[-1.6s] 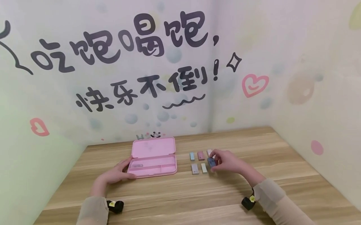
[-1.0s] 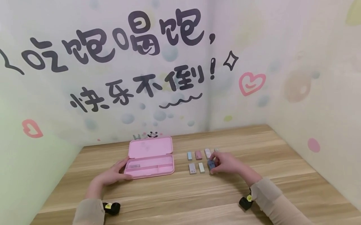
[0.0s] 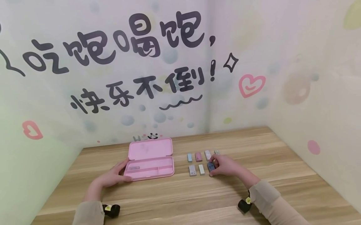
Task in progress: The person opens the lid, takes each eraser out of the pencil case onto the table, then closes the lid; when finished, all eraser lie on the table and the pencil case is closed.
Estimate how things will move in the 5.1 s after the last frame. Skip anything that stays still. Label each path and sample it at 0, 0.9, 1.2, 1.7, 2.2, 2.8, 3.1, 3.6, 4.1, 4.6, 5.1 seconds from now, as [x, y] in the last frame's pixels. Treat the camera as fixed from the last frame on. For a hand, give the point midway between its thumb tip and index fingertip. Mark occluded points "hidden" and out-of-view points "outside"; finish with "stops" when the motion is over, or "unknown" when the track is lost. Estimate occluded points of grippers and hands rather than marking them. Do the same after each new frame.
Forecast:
light purple eraser: [134, 167] [134, 167] [134, 167] [134, 167] [134, 167] [134, 167] [134, 167] [134, 167] [134, 167] [135, 162] [144, 153]
right hand: [209, 168] [181, 159] [164, 157] [148, 158] [138, 162] [137, 165] [134, 166] [133, 167] [132, 167] [136, 160] [145, 153]

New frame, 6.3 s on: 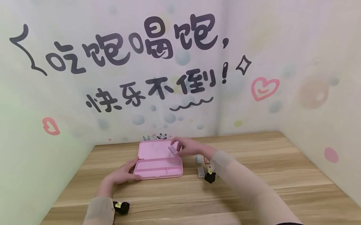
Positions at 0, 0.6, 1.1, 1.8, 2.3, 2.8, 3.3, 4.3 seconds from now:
light purple eraser: [173, 150] [191, 152] [211, 159] [229, 165] [233, 166] [232, 168] stops
right hand: [173, 150] [191, 153] [211, 160] [229, 167] [232, 167] stops

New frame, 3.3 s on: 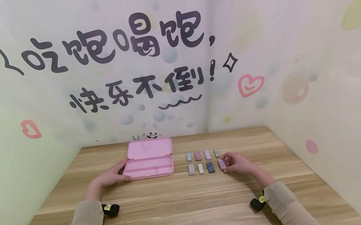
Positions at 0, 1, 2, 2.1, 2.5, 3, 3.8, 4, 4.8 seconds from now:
right hand: [222, 165] [221, 165] [187, 145] [183, 140] [175, 133] [169, 137] [167, 136] [167, 136] [163, 142]

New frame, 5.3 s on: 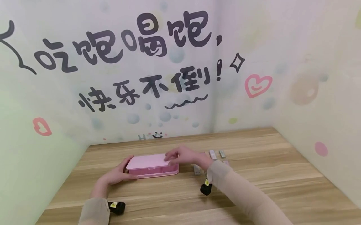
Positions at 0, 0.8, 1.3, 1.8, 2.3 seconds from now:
right hand: [166, 162] [167, 168] [168, 168] [168, 169] [173, 168]

